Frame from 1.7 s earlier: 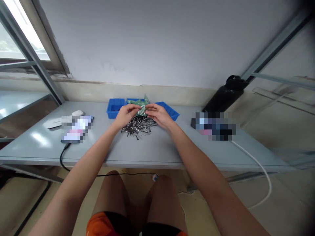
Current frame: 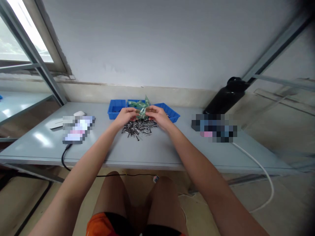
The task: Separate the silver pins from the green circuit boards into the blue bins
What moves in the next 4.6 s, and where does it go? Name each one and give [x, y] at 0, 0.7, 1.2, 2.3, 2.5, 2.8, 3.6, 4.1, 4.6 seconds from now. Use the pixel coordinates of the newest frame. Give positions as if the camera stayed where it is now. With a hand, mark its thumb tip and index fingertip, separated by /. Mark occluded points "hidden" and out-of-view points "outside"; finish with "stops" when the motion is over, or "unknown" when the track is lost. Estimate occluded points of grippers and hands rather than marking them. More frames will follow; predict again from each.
right hand: [145, 114]/[145, 111] [144, 115]/[145, 112] [145, 114]/[151, 111] [145, 111]/[146, 115] [145, 112]/[147, 116] [143, 112]/[148, 117] [143, 112]/[142, 112] stops

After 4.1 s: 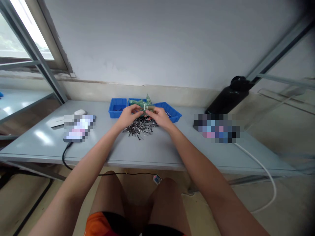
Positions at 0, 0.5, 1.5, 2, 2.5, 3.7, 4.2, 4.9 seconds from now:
green circuit board: hidden hidden hidden [135, 117] [138, 116] [140, 113] [146, 110] [140, 112]
left hand: [143, 112]/[141, 111] [142, 111]/[141, 112] [138, 110]/[138, 110] [131, 115]/[134, 114] [133, 116]/[136, 115] [137, 109]/[139, 109] [143, 112]/[140, 113] [138, 106]/[131, 112]
right hand: [144, 111]/[143, 112] [146, 110]/[144, 110] [149, 108]/[148, 109] [149, 100]/[147, 103] [146, 96]/[146, 99] [143, 112]/[142, 114] [148, 104]/[148, 110] [142, 114]/[143, 114]

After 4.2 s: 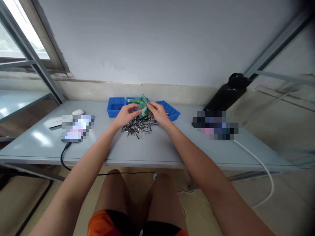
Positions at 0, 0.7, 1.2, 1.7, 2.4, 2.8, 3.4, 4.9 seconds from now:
left hand: [142, 112]/[139, 113] [137, 105]/[129, 112] [140, 109]/[134, 113] [141, 108]/[134, 114] [140, 105]/[137, 112] [140, 104]/[138, 109] [144, 108]/[141, 110] [143, 109]/[137, 116]
right hand: [146, 104]/[147, 110] [141, 114]/[141, 113] [142, 110]/[142, 110] [142, 110]/[143, 110] [146, 106]/[145, 108] [144, 109]/[146, 110] [148, 104]/[148, 107] [144, 108]/[146, 111]

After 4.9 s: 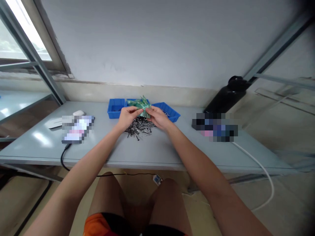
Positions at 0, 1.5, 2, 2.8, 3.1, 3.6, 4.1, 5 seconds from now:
green circuit board: [144, 112] [143, 108] [145, 108] [141, 110] [138, 110] [142, 107] stops
left hand: [144, 110]/[137, 116] [141, 111]/[138, 111] [142, 113]/[146, 111] [140, 112]/[140, 112] [135, 112]/[136, 110] [138, 110]/[139, 107] [138, 111]/[135, 111] [139, 110]/[135, 111]
right hand: [145, 108]/[147, 112] [146, 108]/[146, 106] [141, 111]/[141, 104] [143, 109]/[142, 105] [140, 114]/[141, 112] [145, 109]/[147, 111] [144, 109]/[147, 108] [144, 109]/[143, 110]

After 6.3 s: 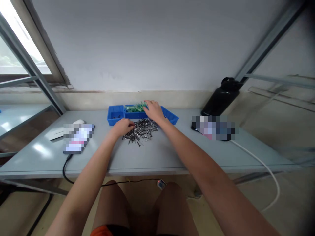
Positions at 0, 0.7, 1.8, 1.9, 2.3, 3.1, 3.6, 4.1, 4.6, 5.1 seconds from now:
small silver pin: hidden [145, 127] [143, 116] [142, 115] [142, 118] [143, 117] [143, 115] [143, 115] [141, 115] [140, 115]
left hand: [133, 126]/[135, 128] [137, 126]/[139, 127] [140, 115]/[141, 116] [140, 114]/[141, 114] [142, 117]/[143, 115] [144, 118]/[143, 117] [142, 115]/[143, 114] [142, 117]/[143, 117] [139, 113]/[140, 112] [139, 115]/[141, 112]
right hand: [144, 107]/[144, 102] [145, 131]/[143, 131] [145, 116]/[143, 117] [144, 116]/[142, 117] [141, 120]/[143, 125] [144, 116]/[144, 119] [141, 115]/[141, 119] [144, 114]/[142, 116] [142, 116]/[141, 118] [141, 117]/[141, 119]

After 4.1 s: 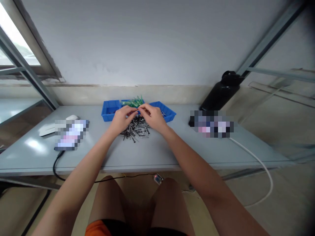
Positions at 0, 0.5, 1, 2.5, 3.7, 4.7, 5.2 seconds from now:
small silver pin: [138, 110] [136, 110] [135, 111] [137, 114] [137, 112] [144, 104] [136, 110]
right hand: [139, 110]/[138, 111] [137, 112]/[136, 114] [136, 113]/[136, 115] [137, 114]/[138, 115] [139, 111]/[138, 113] [144, 104]/[143, 106] [137, 112]/[137, 109]

